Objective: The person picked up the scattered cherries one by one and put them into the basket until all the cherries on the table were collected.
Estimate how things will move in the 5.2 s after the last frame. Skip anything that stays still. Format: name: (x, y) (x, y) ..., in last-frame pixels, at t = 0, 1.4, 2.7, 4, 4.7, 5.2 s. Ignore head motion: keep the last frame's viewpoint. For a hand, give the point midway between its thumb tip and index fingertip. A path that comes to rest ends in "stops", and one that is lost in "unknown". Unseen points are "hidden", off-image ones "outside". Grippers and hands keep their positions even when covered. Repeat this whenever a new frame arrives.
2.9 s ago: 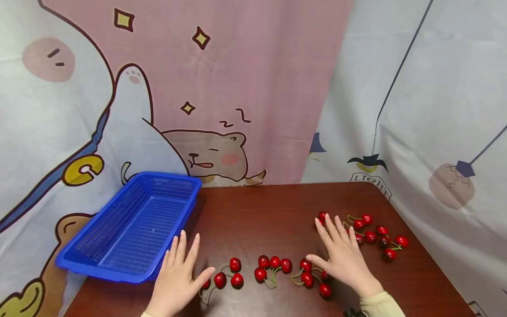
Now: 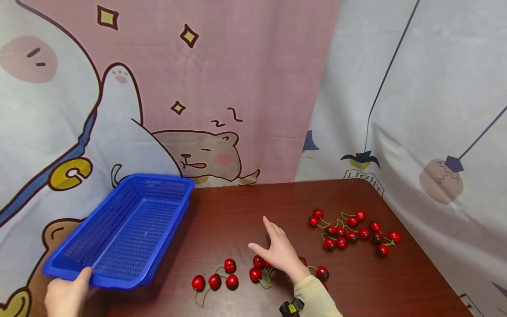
blue plastic basket: (124, 230) (199, 218) (247, 213) stops
left hand: (79, 281) (139, 229) (196, 211) stops
right hand: (259, 231) (270, 196) (315, 222) (316, 231) (316, 228) (334, 226)

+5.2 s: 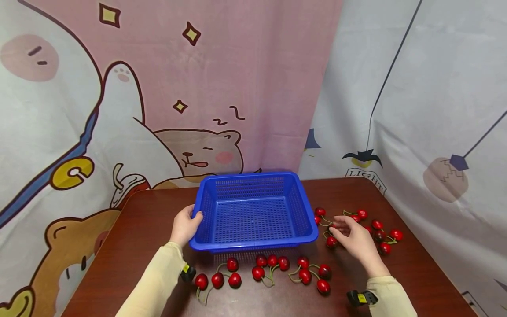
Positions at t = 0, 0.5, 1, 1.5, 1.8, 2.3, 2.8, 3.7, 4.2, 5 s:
pair of red cherries: (319, 216) (319, 216) (319, 216) (319, 216) (319, 216) (319, 216) (318, 216) (315, 181) (290, 176) (267, 192)
right hand: (336, 225) (342, 223) (334, 218) (331, 223) (330, 224) (333, 225) (333, 220) (328, 181) (301, 175) (277, 190)

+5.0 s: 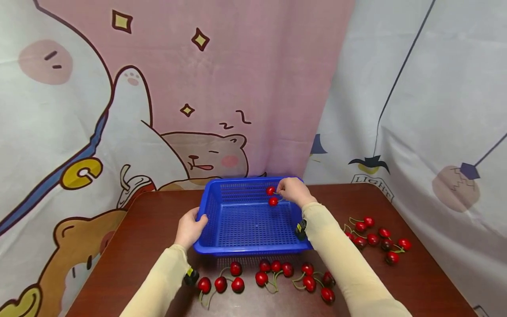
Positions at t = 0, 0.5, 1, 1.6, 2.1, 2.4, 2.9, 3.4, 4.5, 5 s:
pair of red cherries: (272, 196) (273, 204) (275, 210) stops
right hand: (282, 194) (285, 201) (287, 204) (279, 201) (282, 186) (293, 179) (319, 181) (338, 202) (348, 225) (349, 227)

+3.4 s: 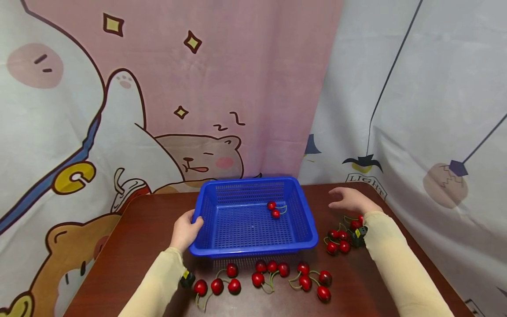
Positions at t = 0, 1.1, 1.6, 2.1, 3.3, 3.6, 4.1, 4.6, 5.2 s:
pair of red cherries: (338, 235) (338, 235) (338, 234) (338, 235) (333, 210) (324, 198) (303, 184) (279, 190) (266, 197)
right hand: (333, 201) (342, 224) (344, 226) (343, 226) (343, 205) (335, 192) (316, 178) (290, 183) (274, 190)

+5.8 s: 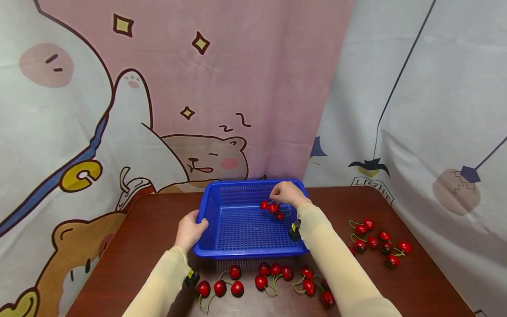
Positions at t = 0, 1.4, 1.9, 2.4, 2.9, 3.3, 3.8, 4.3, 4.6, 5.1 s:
right hand: (275, 200) (275, 203) (275, 195) (287, 188) (311, 189) (332, 197) (347, 207) (353, 212) (353, 216) (354, 219)

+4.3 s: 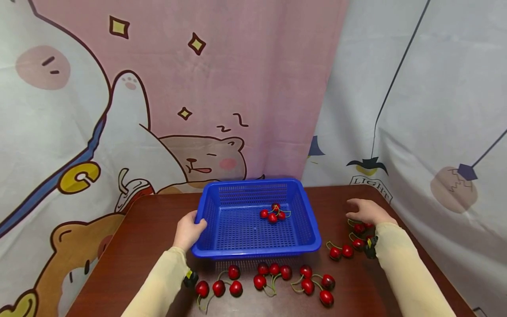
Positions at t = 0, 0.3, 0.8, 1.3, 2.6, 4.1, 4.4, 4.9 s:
pair of red cherries: (361, 227) (361, 227) (357, 228) (356, 227) (348, 214) (286, 191) (278, 200) (277, 214)
right hand: (351, 211) (352, 215) (352, 218) (353, 221) (350, 206) (290, 182) (282, 190) (279, 204)

